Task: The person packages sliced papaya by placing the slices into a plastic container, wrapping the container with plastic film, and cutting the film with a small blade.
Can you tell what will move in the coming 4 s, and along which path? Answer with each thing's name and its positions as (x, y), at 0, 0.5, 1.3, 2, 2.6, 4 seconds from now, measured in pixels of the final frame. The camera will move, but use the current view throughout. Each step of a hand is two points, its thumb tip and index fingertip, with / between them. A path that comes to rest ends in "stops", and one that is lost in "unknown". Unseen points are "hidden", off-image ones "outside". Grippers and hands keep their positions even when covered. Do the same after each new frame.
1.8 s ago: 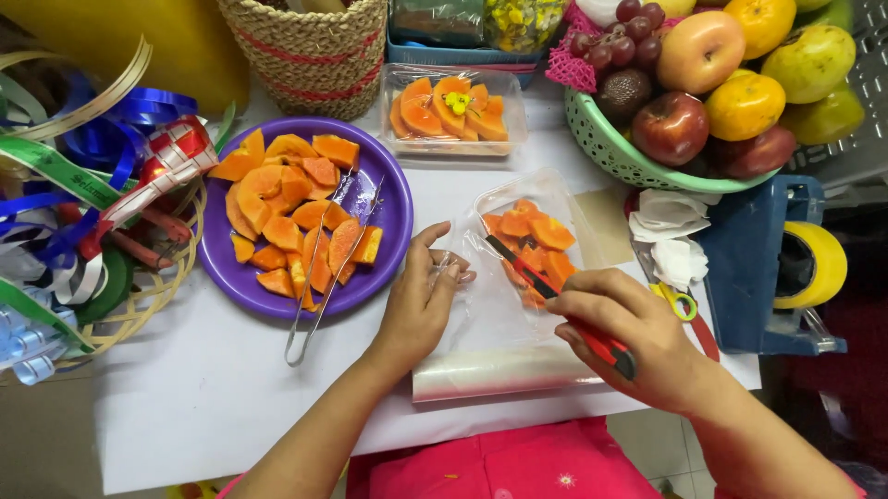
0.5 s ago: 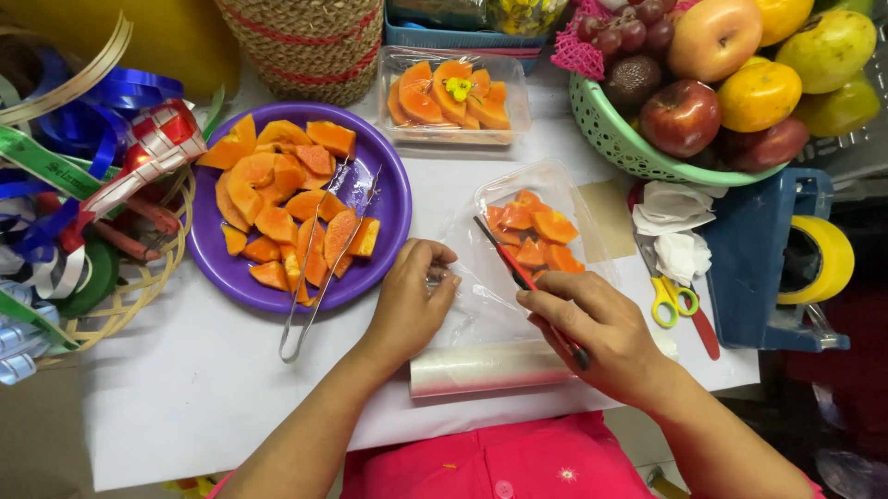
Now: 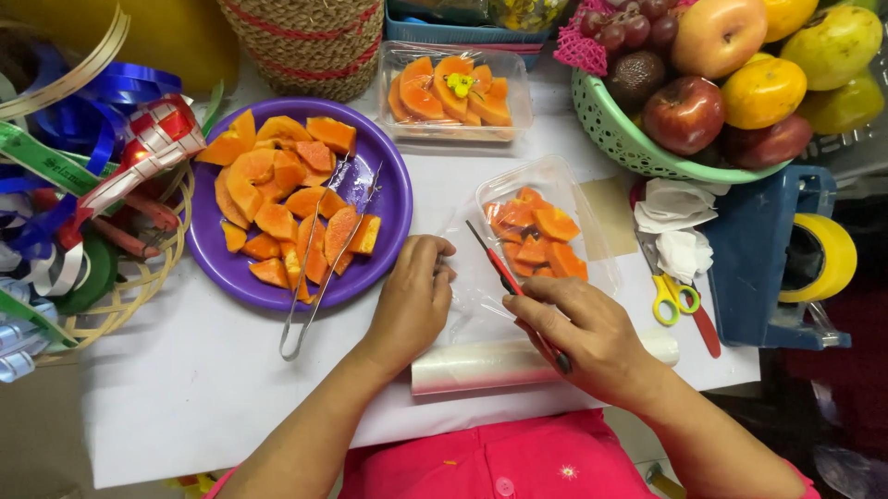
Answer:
red and black utility knife: (518, 295) (505, 288) (502, 286) (491, 277) (493, 284) (496, 294)
right hand: (525, 312)/(510, 302) (511, 303)/(497, 291) (501, 302)/(491, 287) (493, 292)/(484, 276) (492, 302)/(483, 285) (511, 314)/(490, 302)

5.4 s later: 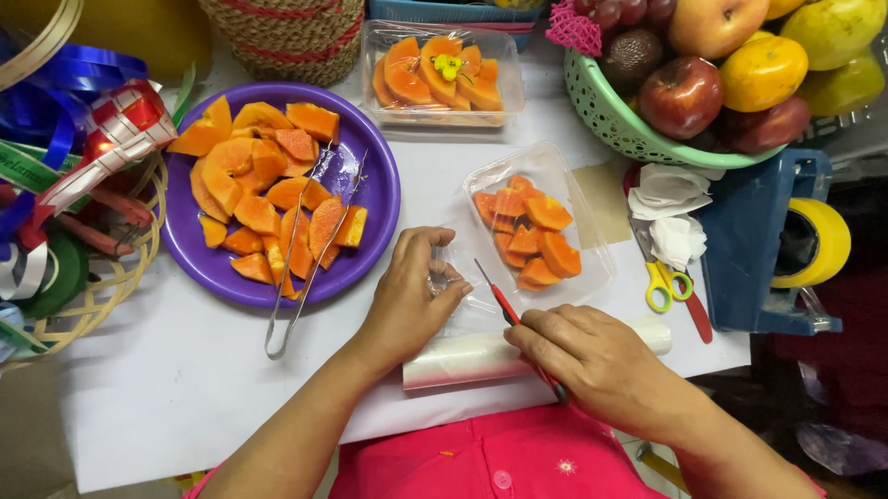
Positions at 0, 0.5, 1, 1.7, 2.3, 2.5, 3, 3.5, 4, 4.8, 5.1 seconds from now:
red and black utility knife: (516, 324) (518, 328) (547, 364) (594, 369) (581, 373) (581, 372) (580, 371) (576, 364) (578, 362) (589, 350) (601, 350)
left hand: (464, 287)/(452, 243) (462, 285)/(452, 242) (458, 286)/(455, 250) (462, 298)/(465, 285) (482, 328)/(506, 291) (480, 324)/(521, 304) (479, 323)/(509, 303) (477, 322)/(510, 300) (477, 324)/(510, 301) (477, 323)/(513, 303) (470, 322)/(515, 299)
right hand: (538, 348)/(511, 333) (537, 353)/(512, 339) (572, 392)/(542, 374) (610, 401)/(589, 380) (600, 406)/(573, 385) (599, 405)/(572, 385) (591, 400)/(566, 382) (592, 392)/(561, 374) (623, 379)/(568, 376) (619, 371)/(576, 368) (628, 372)/(591, 367)

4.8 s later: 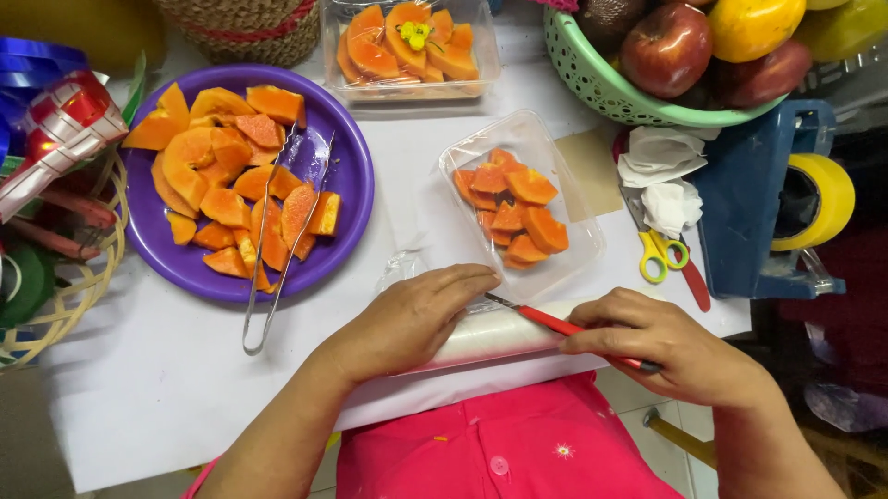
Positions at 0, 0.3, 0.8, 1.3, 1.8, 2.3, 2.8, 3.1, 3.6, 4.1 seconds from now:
red and black utility knife: (570, 330) (583, 329) (630, 332) (675, 209) (613, 179) (597, 178) stops
roll of plastic film: (524, 331) (524, 331) (524, 331) (518, 340) (511, 339) (462, 358) (343, 374) (298, 377) (293, 379) (286, 376)
left hand: (461, 307)/(497, 283) (453, 305)/(498, 279) (454, 308)/(495, 282) (462, 321)/(465, 308) (481, 390)/(459, 342) (393, 390)/(408, 347) (253, 433)/(272, 368) (206, 423)/(226, 364) (253, 412)/(227, 384) (481, 311)/(465, 240)
right hand: (605, 348)/(562, 348) (615, 349)/(577, 346) (661, 350)/(624, 351) (666, 231)/(653, 204) (613, 247)/(602, 179) (618, 272)/(609, 244) (621, 274)/(615, 263) (622, 248)/(622, 232) (605, 238)/(603, 216) (598, 238)/(593, 211)

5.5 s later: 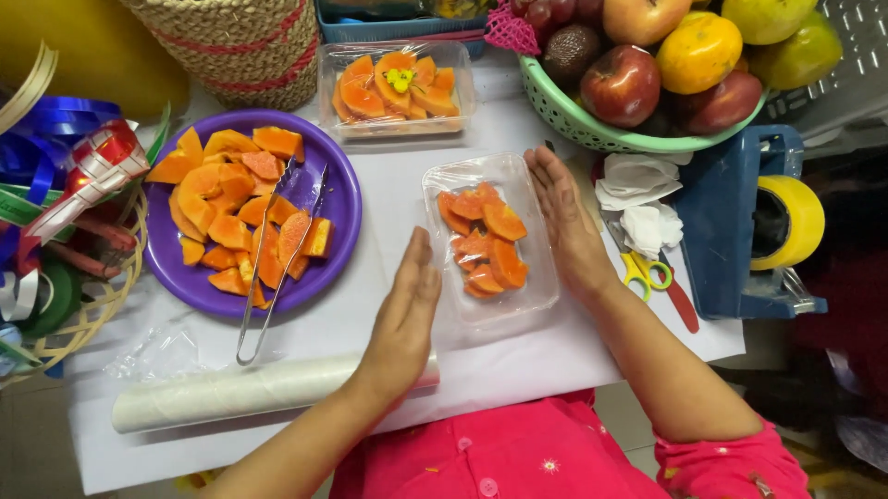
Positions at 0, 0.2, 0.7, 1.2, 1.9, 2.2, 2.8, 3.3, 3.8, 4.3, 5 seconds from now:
clear plastic container of papaya slices: (487, 240) (492, 241) (493, 237) (493, 235) (494, 222) (493, 221) (486, 200) (492, 200) (486, 206) (485, 217) (484, 214)
left hand: (432, 272)/(420, 232) (439, 277)/(437, 241) (442, 250)/(442, 241) (438, 248)/(442, 251) (442, 239)/(444, 242) (441, 241)/(444, 243) (448, 250)/(446, 243) (467, 243)/(461, 167) (466, 267)/(415, 179) (485, 307)/(481, 216) (530, 276)/(580, 237)
right hand: (566, 186)/(540, 149) (574, 201)/(538, 169) (576, 203)/(558, 168) (578, 193)/(549, 161) (496, 343)/(494, 332) (489, 334)/(492, 325) (514, 284)/(530, 282) (558, 278)/(571, 261) (521, 283)/(572, 214) (542, 279)/(572, 241) (563, 273)/(571, 268)

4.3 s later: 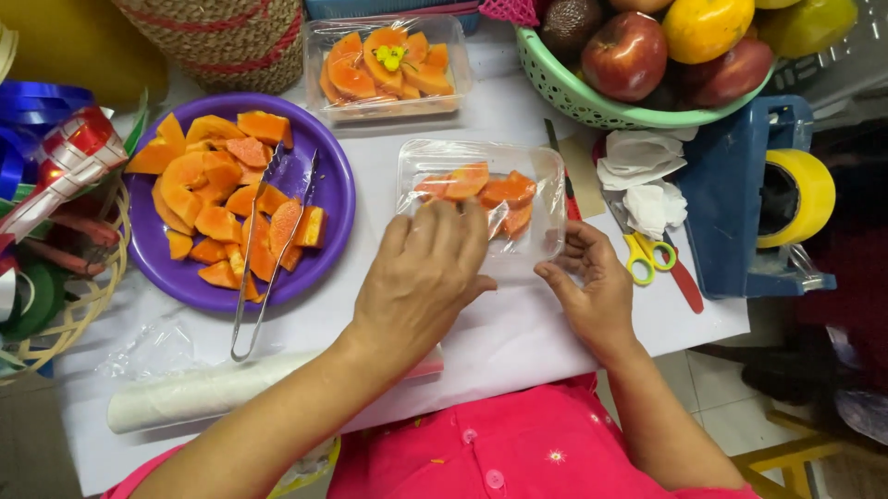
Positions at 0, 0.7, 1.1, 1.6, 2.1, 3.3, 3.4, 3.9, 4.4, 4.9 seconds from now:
clear plastic container of papaya slices: (480, 202) (481, 199) (479, 200) (474, 198) (468, 194) (468, 193) (468, 193) (467, 193) (468, 191) (459, 197)
left hand: (483, 295)/(476, 202) (529, 262)/(579, 220) (516, 256)/(577, 240) (528, 246)/(580, 225) (533, 236)/(577, 216) (536, 233)/(560, 219) (532, 230)/(557, 221) (528, 237)/(561, 224) (531, 233)/(574, 217) (531, 243)/(573, 223)
right hand: (541, 265)/(570, 224) (562, 258)/(570, 252) (565, 257)/(565, 252) (560, 259)/(570, 235) (550, 255)/(549, 247) (442, 354)/(446, 334) (442, 351)/(448, 335) (485, 359)/(477, 329) (623, 205)/(622, 173) (457, 124)/(444, 139)

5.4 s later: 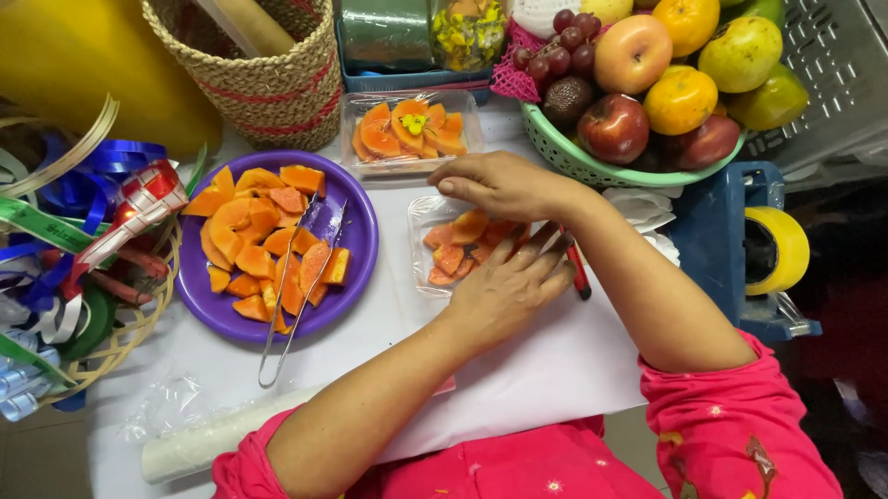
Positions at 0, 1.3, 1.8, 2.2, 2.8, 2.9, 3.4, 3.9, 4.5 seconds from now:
right hand: (435, 184)/(423, 182) (804, 304)/(794, 307) (811, 307)/(806, 309) (819, 321)/(817, 317) (808, 334)/(842, 318) (803, 332)/(838, 329) (785, 338)/(795, 340) (787, 339)/(792, 334) (794, 334)/(775, 345)

